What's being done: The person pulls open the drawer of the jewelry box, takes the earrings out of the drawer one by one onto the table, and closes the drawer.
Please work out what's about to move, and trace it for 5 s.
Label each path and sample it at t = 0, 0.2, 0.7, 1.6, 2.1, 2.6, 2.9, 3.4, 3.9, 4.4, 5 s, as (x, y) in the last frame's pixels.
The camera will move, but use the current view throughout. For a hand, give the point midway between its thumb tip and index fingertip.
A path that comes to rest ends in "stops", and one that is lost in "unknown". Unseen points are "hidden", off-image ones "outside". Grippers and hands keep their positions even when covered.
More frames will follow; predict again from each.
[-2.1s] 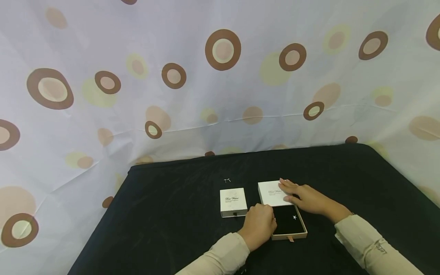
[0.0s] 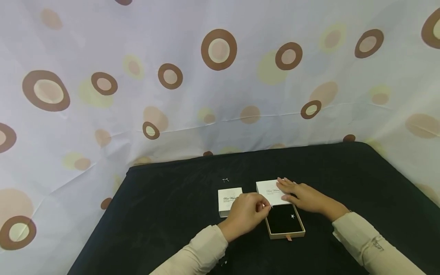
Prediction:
small silver star earring: (272, 206) (268, 202) (259, 188) (259, 171) (261, 169) (261, 172) (259, 172) (258, 173) (258, 174) stops
left hand: (272, 204) (270, 201) (262, 188) (261, 171) (263, 169) (262, 172) (261, 172) (260, 173) stops

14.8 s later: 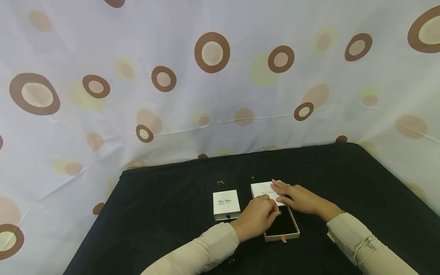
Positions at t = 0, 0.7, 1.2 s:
small silver star earring: (280, 212) (269, 204) (267, 195)
left hand: (281, 210) (270, 200) (268, 193)

